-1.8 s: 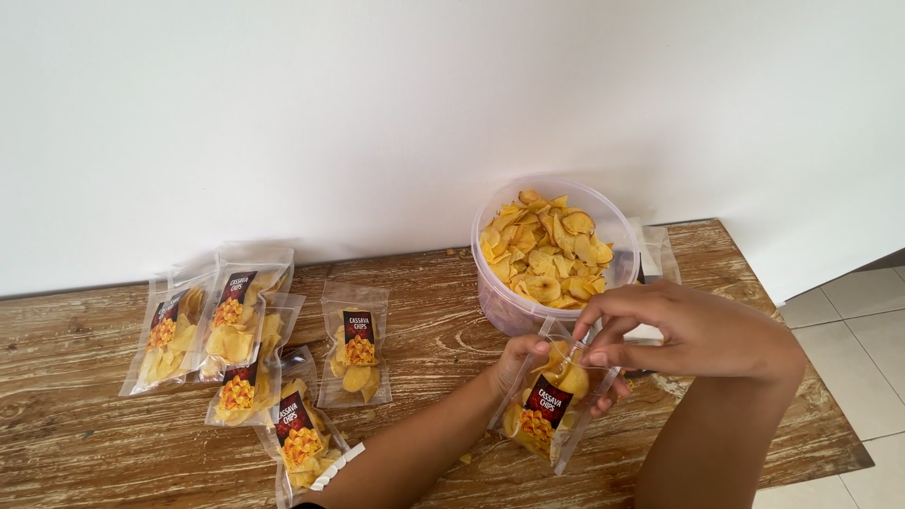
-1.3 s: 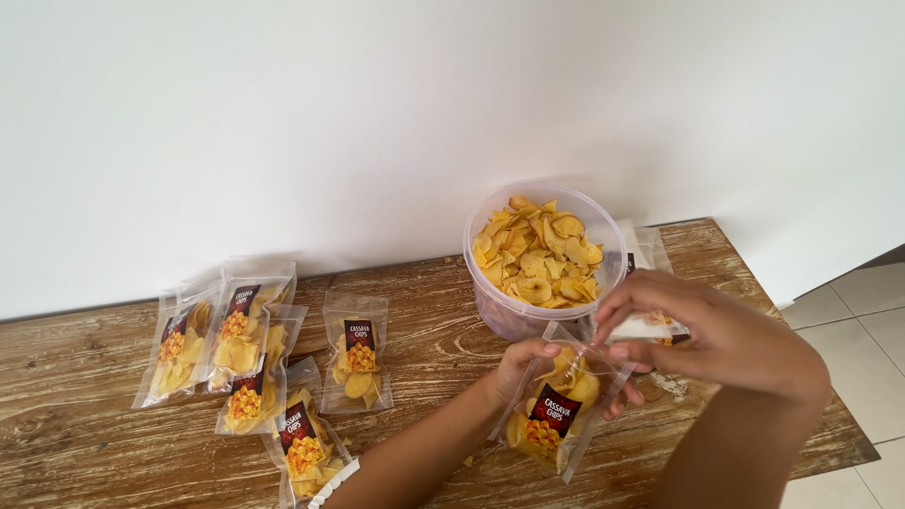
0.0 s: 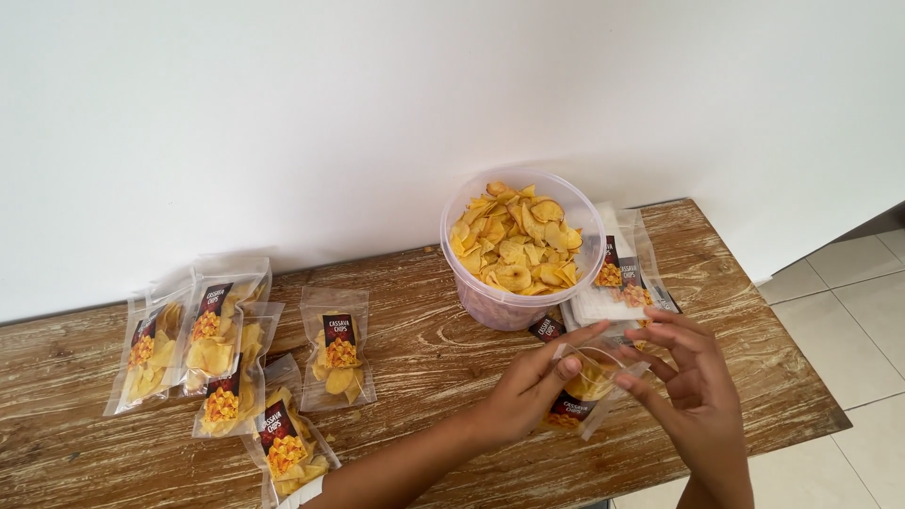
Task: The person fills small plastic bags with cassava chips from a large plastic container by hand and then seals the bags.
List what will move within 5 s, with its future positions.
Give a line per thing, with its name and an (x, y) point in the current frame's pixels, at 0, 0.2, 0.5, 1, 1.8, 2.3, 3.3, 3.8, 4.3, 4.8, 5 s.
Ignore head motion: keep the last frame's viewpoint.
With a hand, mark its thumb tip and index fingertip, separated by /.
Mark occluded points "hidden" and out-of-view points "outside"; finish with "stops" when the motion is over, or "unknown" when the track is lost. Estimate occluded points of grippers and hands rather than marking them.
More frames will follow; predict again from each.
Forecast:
clear zip bag of cassava chips: (580, 392) (592, 377) (607, 387) (609, 385) (606, 370) (606, 377) (403, 432) (370, 473) outside outside outside
large plastic tub of chips: (519, 252) (519, 252) (519, 252) (519, 252) (519, 252) (519, 252) (430, 267) (363, 277) stops
clear zip bag of cassava chips: (284, 444) (284, 444) (284, 444) (284, 444) (284, 444) (284, 444) (284, 444) (284, 444) (280, 443) (255, 453) (263, 463)
left hand: (581, 364)/(605, 328) (578, 373)/(602, 317) (590, 375)/(622, 328) (589, 374)/(626, 331) (576, 359)/(577, 360) (582, 361)/(582, 365) (377, 405)/(373, 415) (337, 460)/(338, 468) outside outside outside
right hand: (624, 381)/(634, 343) (625, 389)/(624, 375) (640, 400)/(640, 387) (652, 396)/(656, 388) (626, 391)/(626, 392) (628, 397)/(631, 394) (454, 335)/(481, 258) (388, 352)/(431, 287) (301, 505)/(262, 489) (273, 500)/(230, 487) (296, 504)/(255, 484)

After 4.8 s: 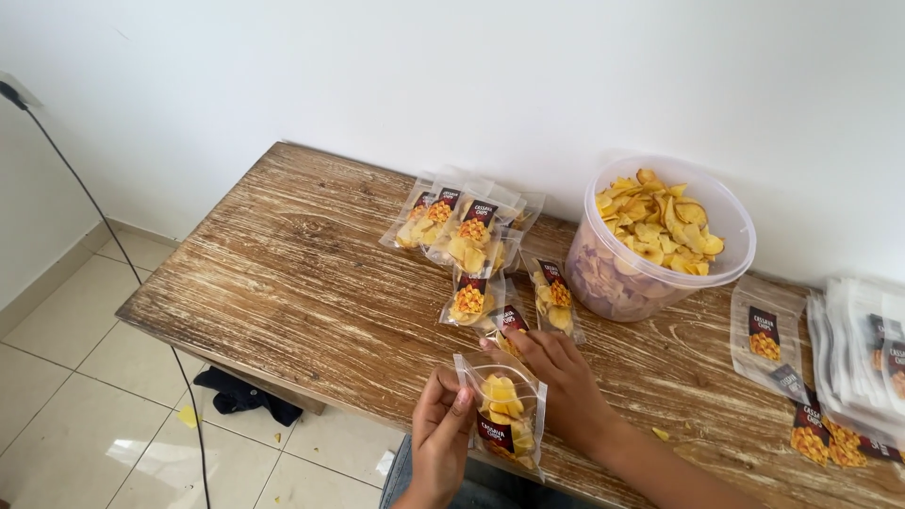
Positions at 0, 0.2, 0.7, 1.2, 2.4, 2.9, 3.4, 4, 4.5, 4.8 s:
clear zip bag of cassava chips: (502, 420) (511, 420) (502, 401) (508, 409) (621, 377) (630, 384) (626, 343) (633, 348) (629, 374) (643, 387)
clear zip bag of cassava chips: (509, 332) (516, 344) (606, 357) (530, 264) (563, 234) stops
clear zip bag of cassava chips: (554, 294) (554, 294) (554, 294) (550, 247) hidden hidden hidden hidden hidden hidden
left hand: (467, 391)/(461, 399) (476, 392)/(470, 401) (464, 374)/(461, 381) (478, 379)/(473, 388) (594, 353)/(586, 362) (645, 344)/(643, 330) (612, 346)/(613, 319) (606, 350)/(615, 328) (602, 358)/(615, 340) (630, 378)/(645, 364)
right hand: (507, 377)/(489, 345) (524, 392)/(512, 353) (616, 402)/(621, 369) (573, 326)/(524, 297) (663, 356)/(670, 329) (650, 348)/(642, 328) (669, 343)/(664, 316) (679, 351)/(656, 341) (668, 379)/(671, 358) (663, 412)/(654, 384)

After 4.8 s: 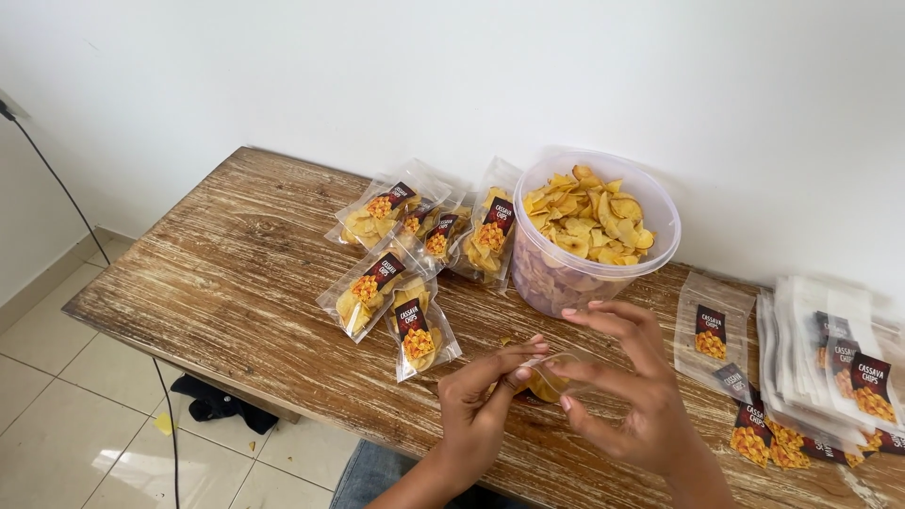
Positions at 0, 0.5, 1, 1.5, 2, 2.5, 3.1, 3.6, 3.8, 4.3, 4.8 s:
clear zip bag of cassava chips: (539, 379) (531, 384) (523, 371) (525, 384) (538, 384) (529, 395) (531, 394) (532, 389) (532, 387) (525, 390) (532, 369)
left hand: (528, 370)/(541, 355) (544, 381)/(548, 360) (524, 348)/(525, 336) (531, 348)/(528, 343) (531, 349)/(536, 338) (525, 348)/(530, 348) (537, 357)/(540, 355) (540, 350)/(545, 345) (534, 347)/(545, 345) (525, 349)/(530, 349) (506, 350)/(509, 332)
right hand: (560, 404)/(551, 376) (551, 407)/(536, 386) (553, 364)/(548, 351) (554, 356)/(544, 345) (561, 352)/(552, 341) (550, 360)/(543, 357) (551, 361)/(543, 358) (549, 357)/(544, 356) (550, 356)/(545, 356) (546, 359)/(540, 358) (587, 327)/(576, 332)

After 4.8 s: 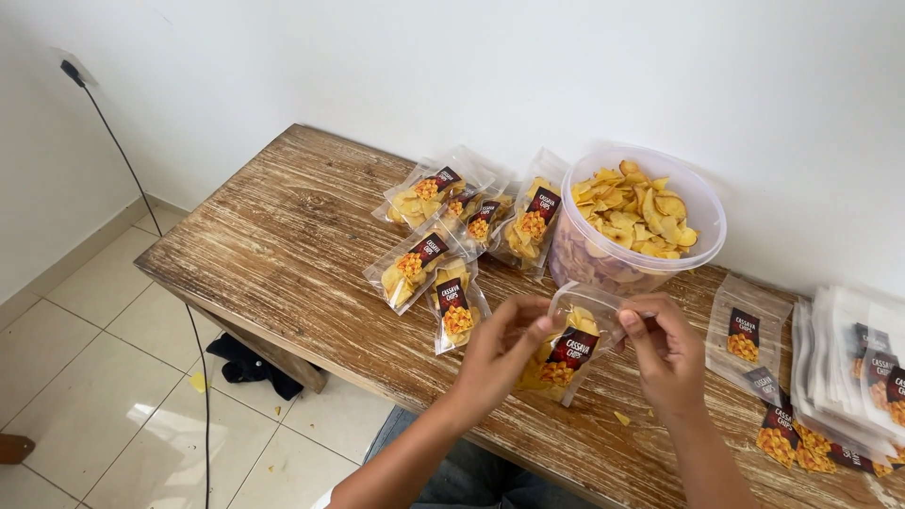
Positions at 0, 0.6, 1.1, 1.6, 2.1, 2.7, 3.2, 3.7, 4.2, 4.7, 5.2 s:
clear zip bag of cassava chips: (568, 349) (564, 375) (537, 348) (498, 281) (468, 200) stops
clear zip bag of cassava chips: (412, 266) (412, 266) (412, 266) (412, 266) (412, 266) (392, 278) (434, 163) (440, 179) (445, 187) (450, 187) (448, 179)
clear zip bag of cassava chips: (455, 310) (455, 310) (455, 310) (455, 310) (455, 310) (453, 308) (457, 307) (449, 280) (433, 286) (437, 296) (514, 177)
left hand: (549, 328)/(551, 312) (563, 403)/(551, 351) (531, 376)/(529, 342) (486, 303)/(478, 287) (446, 222)/(428, 174) (401, 314)/(392, 258) (462, 189)/(431, 148) (447, 181)/(434, 150) (438, 169)/(417, 145) (435, 164)/(423, 150) (435, 170)/(436, 169)
right hand: (628, 313)/(615, 318) (587, 329)/(575, 319) (580, 319)/(566, 308) (522, 344)/(537, 286) (475, 235)/(485, 209) (448, 355)/(443, 328) (472, 358)/(462, 338) (500, 270)/(494, 256) (447, 319)/(464, 305) (446, 321)/(453, 286) (483, 206)/(502, 172)

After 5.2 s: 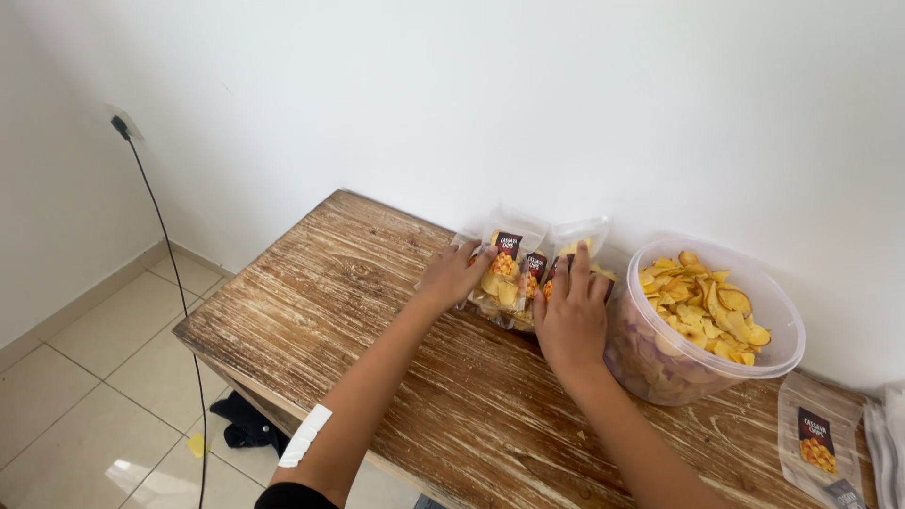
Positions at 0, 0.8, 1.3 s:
clear zip bag of cassava chips: (574, 264) (565, 301) (580, 298)
left hand: (494, 253)/(487, 248) (495, 253)/(471, 232) (517, 320)/(510, 245)
right hand: (543, 292)/(563, 260) (510, 361)/(532, 316) (530, 329)/(546, 275)

